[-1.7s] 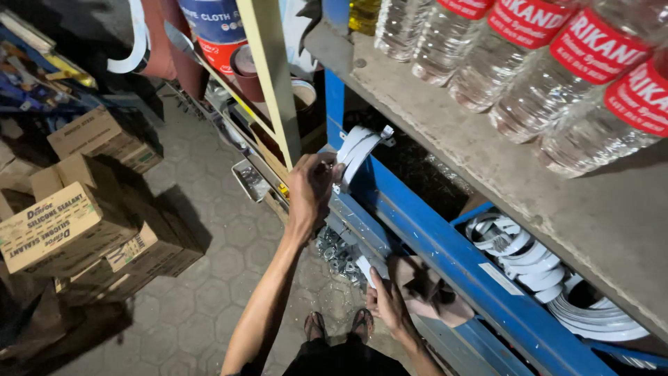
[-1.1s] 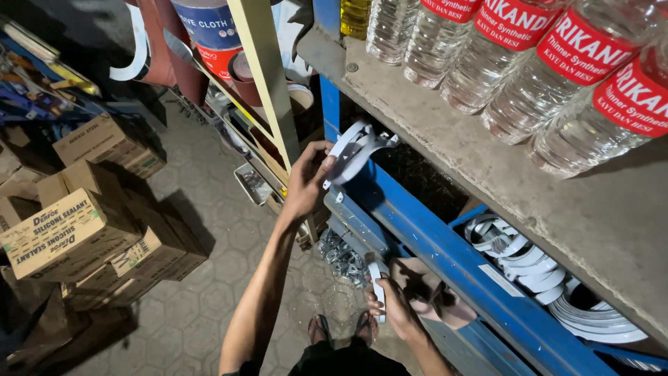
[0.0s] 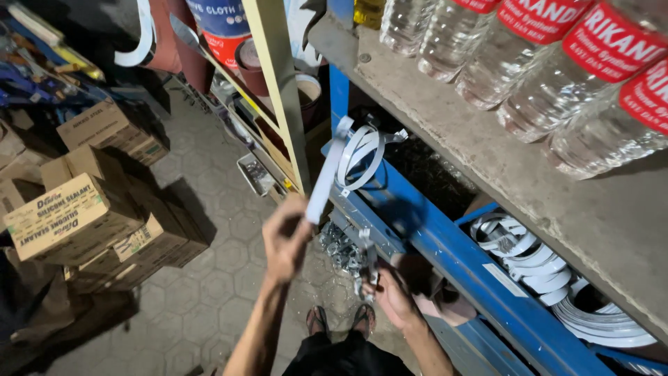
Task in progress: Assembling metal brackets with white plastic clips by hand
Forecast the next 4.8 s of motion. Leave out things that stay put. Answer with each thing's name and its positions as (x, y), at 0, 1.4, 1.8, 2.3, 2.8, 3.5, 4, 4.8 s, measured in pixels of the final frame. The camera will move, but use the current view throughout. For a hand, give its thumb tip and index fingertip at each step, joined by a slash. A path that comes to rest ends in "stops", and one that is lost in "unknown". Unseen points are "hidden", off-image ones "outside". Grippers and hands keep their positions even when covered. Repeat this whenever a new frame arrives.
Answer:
stack of white curved brackets: (369, 261) (370, 259) (376, 269) (381, 268) (372, 268) (366, 267) (352, 250) (330, 262)
white curved bracket: (327, 175) (347, 288) hidden hidden hidden hidden hidden hidden
white curved bracket: (369, 167) (369, 167) (369, 167) (369, 167) (369, 167) (349, 155) (294, 183) (330, 255)
left hand: (315, 223)/(318, 217) (349, 299)/(316, 276) (329, 282)/(337, 271) (331, 280)/(328, 264) (344, 255)/(335, 263) (348, 182)/(352, 179) (290, 228)/(297, 225) (327, 297)/(335, 296)
right hand: (377, 264)/(362, 253) (389, 249)/(364, 263) (403, 246)/(394, 266) (412, 251)/(396, 272) (383, 270)/(375, 263) (376, 275)/(387, 257) (366, 253)/(357, 241) (331, 262)/(320, 243)

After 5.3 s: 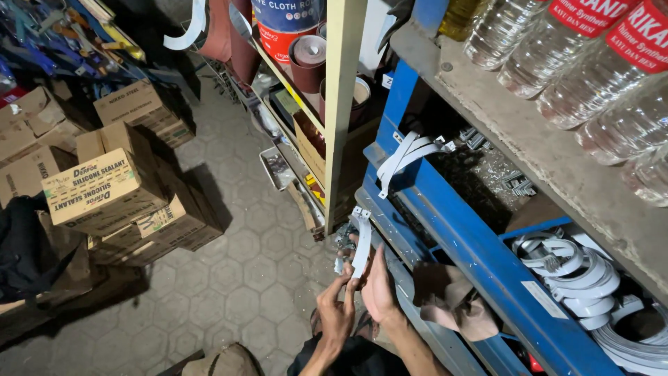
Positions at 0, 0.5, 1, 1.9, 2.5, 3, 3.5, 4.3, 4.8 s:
stack of white curved brackets: (358, 251) (393, 234) (401, 254) (392, 247) (390, 253) (396, 242) (375, 267) (369, 268) (366, 268)
white curved bracket: (398, 154) (398, 154) (403, 147) (412, 264) (394, 257) hidden hidden hidden hidden
left hand: (355, 282)/(353, 276) (360, 268)/(350, 250) (401, 168)/(390, 157) (388, 298)/(392, 291) (381, 300)/(374, 291) (368, 303)/(358, 287) (354, 271)/(358, 234) (348, 269)/(342, 223) (344, 272)/(345, 234)
right hand: (383, 244)/(348, 235) (397, 243)/(378, 249) (411, 259)/(393, 267) (412, 254)/(379, 248) (401, 251)/(376, 251) (417, 244)/(394, 253) (395, 264)/(387, 287) (384, 277)/(393, 292) (383, 285)/(380, 287)

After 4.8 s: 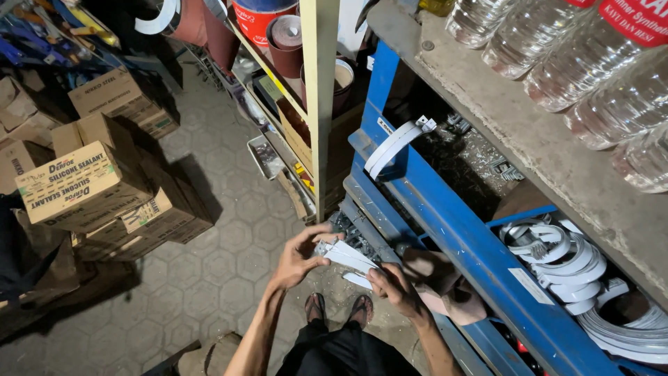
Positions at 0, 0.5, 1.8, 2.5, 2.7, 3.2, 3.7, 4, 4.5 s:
stack of white curved brackets: (355, 261) (357, 272) (366, 272) (363, 284) (363, 285) (363, 282) (373, 265) (387, 264) (398, 242)
left hand: (331, 267)/(331, 227) (332, 271)/(323, 248) (334, 268)/(321, 260) (333, 286)/(328, 271) (333, 271)/(328, 268) (316, 264)/(333, 256) (315, 242)/(324, 230) (318, 256)/(334, 248) (356, 276)/(352, 265)
right hand: (373, 276)/(371, 277) (370, 293)/(371, 278) (380, 271)/(373, 265) (380, 274)/(378, 293) (380, 273)/(380, 297) (383, 270)/(385, 289) (394, 254)/(383, 271) (413, 240)/(405, 250) (426, 238)/(417, 247)

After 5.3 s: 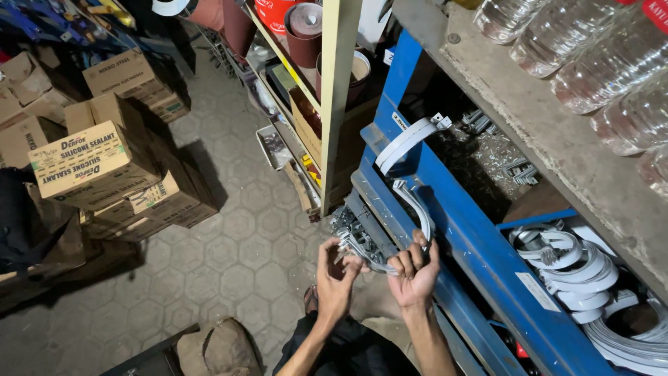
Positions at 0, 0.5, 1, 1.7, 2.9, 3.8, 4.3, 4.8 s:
stack of white curved brackets: (407, 238) (405, 239) (404, 236) (398, 247) (400, 244) (384, 243) (393, 248) (395, 256)
left hand: (360, 262)/(343, 242) (350, 252)/(344, 245) (364, 269)/(356, 253) (354, 270)/(359, 253) (394, 300)/(389, 281) (365, 268)/(349, 261) (355, 262)/(348, 265) (345, 259)/(344, 258)
right hand: (432, 238)/(425, 245) (432, 240)/(423, 246) (431, 236)/(421, 240) (430, 239)/(414, 252) (415, 238)/(389, 240) (411, 244)/(391, 252) (420, 246)/(394, 247) (427, 249)/(408, 233)

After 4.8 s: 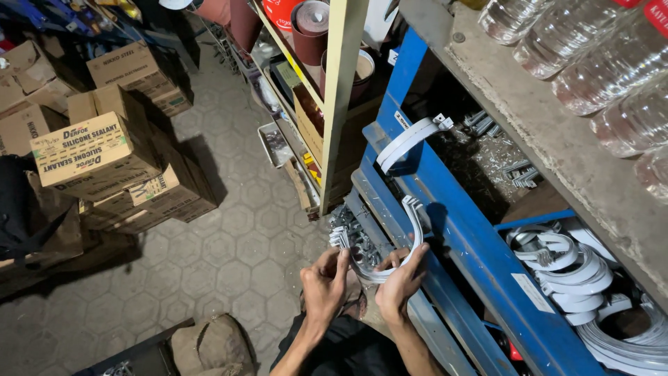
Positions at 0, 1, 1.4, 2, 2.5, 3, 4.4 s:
white curved bracket: (407, 142) (407, 142) (407, 142) (417, 129) (416, 140) (405, 168) (383, 240)
left hand: (345, 253)/(344, 252) (350, 260)/(359, 257) (363, 189)/(366, 193) (409, 149)/(403, 135) (408, 156)/(399, 142) (398, 195)/(393, 182) (376, 270)/(367, 268)
right hand: (427, 247)/(408, 231) (423, 242)/(388, 240) (398, 249)/(386, 271) (411, 254)/(399, 251) (409, 250)/(391, 265) (422, 250)/(389, 253) (412, 242)/(375, 229)

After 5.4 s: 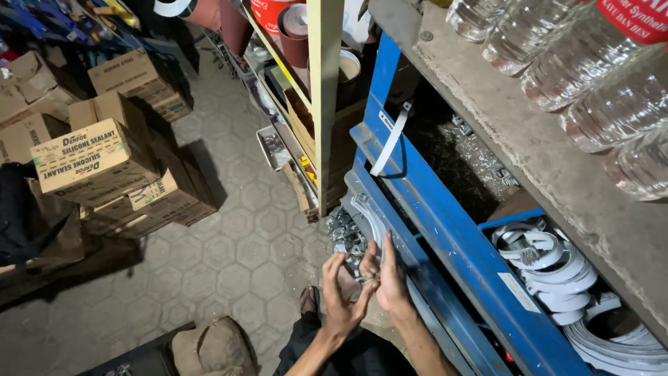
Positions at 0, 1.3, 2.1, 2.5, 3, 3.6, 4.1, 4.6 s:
stack of white curved brackets: (376, 236) (388, 243) (389, 255) (369, 248) (360, 238) (358, 230) (348, 239) (349, 262)
white curved bracket: (391, 140) (391, 140) (385, 137) (362, 246) (359, 239) hidden hidden hidden
left hand: (376, 283)/(343, 253) (376, 296)/(375, 264) (371, 178)/(374, 164) (354, 287)/(357, 275) (359, 277)/(358, 265) (356, 279)/(348, 263) (318, 253)/(301, 225) (322, 237)/(317, 217)
right hand: (390, 237)/(371, 258) (397, 247)/(399, 264) (403, 248)/(381, 238) (390, 234)/(355, 225) (367, 242)/(346, 231) (367, 233)/(347, 229) (365, 237)/(346, 245) (362, 254)/(349, 262)

